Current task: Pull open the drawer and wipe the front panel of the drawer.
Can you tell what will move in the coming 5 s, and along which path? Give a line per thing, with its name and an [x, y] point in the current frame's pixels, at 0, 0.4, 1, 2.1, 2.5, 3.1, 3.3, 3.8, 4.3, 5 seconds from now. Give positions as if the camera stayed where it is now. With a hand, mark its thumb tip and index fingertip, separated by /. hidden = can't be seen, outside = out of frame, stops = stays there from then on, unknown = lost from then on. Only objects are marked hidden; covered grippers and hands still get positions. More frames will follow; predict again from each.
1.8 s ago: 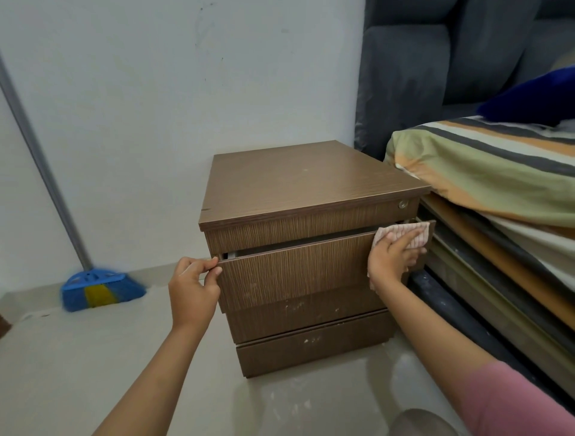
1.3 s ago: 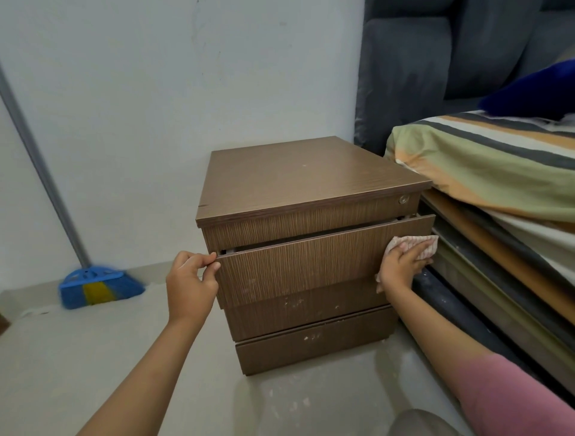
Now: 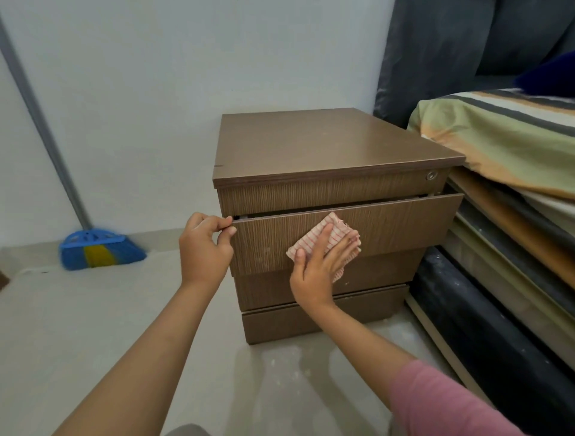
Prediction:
red and white checked rag: [324, 241] [334, 235] [307, 243] [275, 236] [270, 237] [289, 256] [288, 250] [305, 232] [321, 235] [321, 242]
brown wood-grain drawer: [346, 234] [343, 235] [337, 236] [335, 236] [334, 235] [334, 236] [335, 235] [335, 226] stops
left hand: [232, 226]/[230, 219] [232, 226]/[231, 218] [232, 227]/[231, 217] [226, 228]/[228, 214] [226, 228]/[227, 214] [226, 228]/[227, 216] [226, 225]/[227, 211] [225, 218]/[229, 211] [238, 255]/[231, 234] [237, 277]/[237, 272]
right hand: [302, 248]/[331, 224] [309, 235]/[345, 213] [282, 247]/[315, 223] [248, 236]/[276, 209] [238, 236]/[257, 209] [265, 260]/[283, 232] [263, 250]/[291, 225] [281, 234]/[308, 208] [298, 241]/[316, 213] [311, 252]/[321, 226]

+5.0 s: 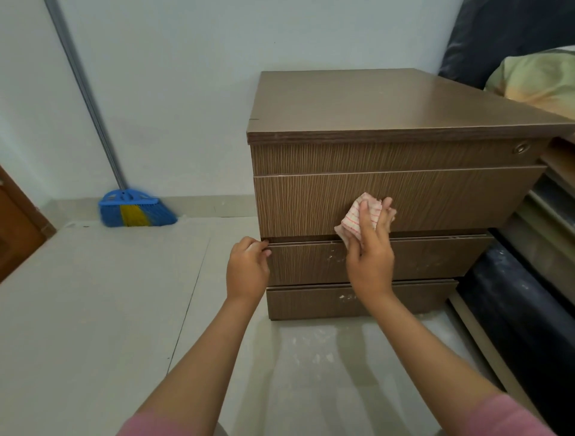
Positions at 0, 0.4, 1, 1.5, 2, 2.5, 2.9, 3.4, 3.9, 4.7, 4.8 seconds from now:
red and white checked rag: [364, 220] [317, 261] [367, 261] [445, 259] [485, 256] [471, 272] [448, 270] [430, 276] [383, 280] [365, 276] [353, 267]
brown wood-grain drawer: [376, 260] [382, 276] [383, 277] [384, 278] [382, 277] [381, 276] [380, 276] [379, 275] stops
left hand: [265, 250]/[265, 245] [264, 264]/[265, 258] stops
right hand: [350, 230]/[366, 201] [301, 265]/[322, 242] [346, 258]/[373, 239] [429, 257]/[449, 241] [470, 252]/[491, 238] [470, 258]/[499, 263] [454, 257]/[480, 264] [431, 262]/[458, 268] [376, 269]/[406, 273] [349, 262]/[385, 267] [336, 256]/[375, 258]

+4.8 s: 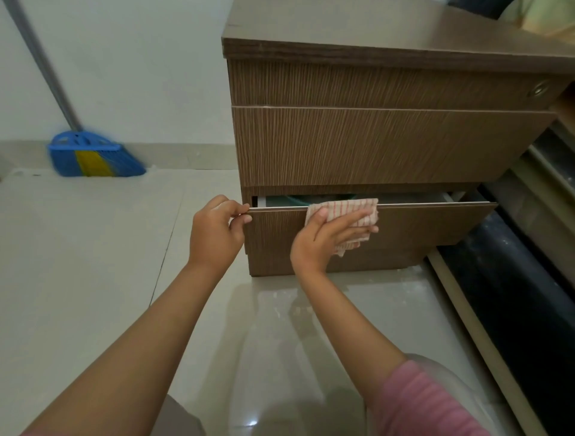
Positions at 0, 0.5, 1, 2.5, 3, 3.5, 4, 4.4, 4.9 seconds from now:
red and white checked rag: [342, 219] [331, 238] [281, 243] [377, 223] [374, 224] [326, 259] [291, 260] [339, 257] [402, 255]
brown wood-grain drawer: [342, 262] [342, 262] [342, 262] [342, 262] [344, 260] [347, 266] [352, 276] stops
left hand: [246, 215]/[245, 212] [247, 216]/[247, 210] [245, 213]/[248, 207] [255, 245]/[242, 214] [251, 254]/[251, 244] [245, 253]/[250, 251] [246, 265]/[250, 263] stops
right hand: [325, 207]/[366, 210] [313, 226]/[351, 228] [260, 233]/[299, 229] [353, 216]/[393, 203] [362, 222]/[392, 210] [318, 262]/[339, 244] [276, 259]/[297, 243] [326, 253]/[346, 243] [391, 252]/[407, 242]

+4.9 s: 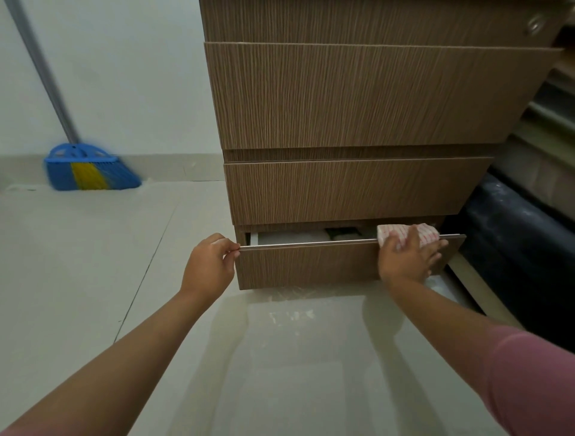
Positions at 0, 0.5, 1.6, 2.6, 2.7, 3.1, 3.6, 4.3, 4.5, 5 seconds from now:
red and white checked rag: [408, 239] [452, 235] [409, 253] [371, 263] [375, 258] [344, 257] [328, 251] [304, 254] [277, 258] [298, 267]
right hand: [395, 235]/[413, 225] [440, 232]/[458, 221] [405, 238]/[433, 241] [356, 248]/[389, 252] [353, 247]/[390, 245] [313, 259]/[350, 246] [299, 254]/[335, 235] [274, 261]/[305, 236] [250, 265]/[274, 240] [277, 284]/[275, 258]

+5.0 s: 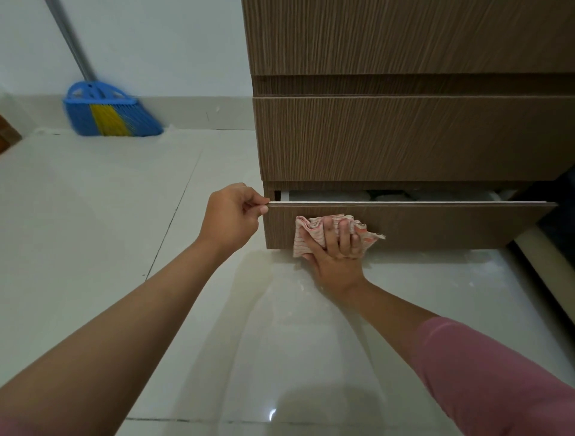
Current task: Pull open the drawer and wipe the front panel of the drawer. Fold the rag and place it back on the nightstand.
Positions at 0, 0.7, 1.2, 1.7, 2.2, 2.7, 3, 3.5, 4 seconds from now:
red and white checked rag: [334, 235] [454, 222] [451, 202] [423, 199] [355, 201] [338, 212] [329, 224] [314, 221] [360, 181]
brown wood-grain drawer: [400, 227] [396, 228] [388, 218] [391, 214] stops
left hand: [262, 206]/[265, 201] [261, 205]/[265, 201] [260, 196]/[263, 191] [262, 192]/[263, 185] [337, 203]/[346, 188] [331, 201]/[344, 190] [312, 196]/[328, 181] [282, 201]/[296, 189] [330, 187]/[325, 158]
right hand: [308, 251]/[308, 223] [418, 235]/[429, 202] [419, 210]/[467, 187] [402, 215]/[439, 180] [350, 228]/[359, 178] [331, 236]/[358, 178] [340, 226]/[333, 187] [336, 235]/[339, 189] [384, 189]/[385, 140]

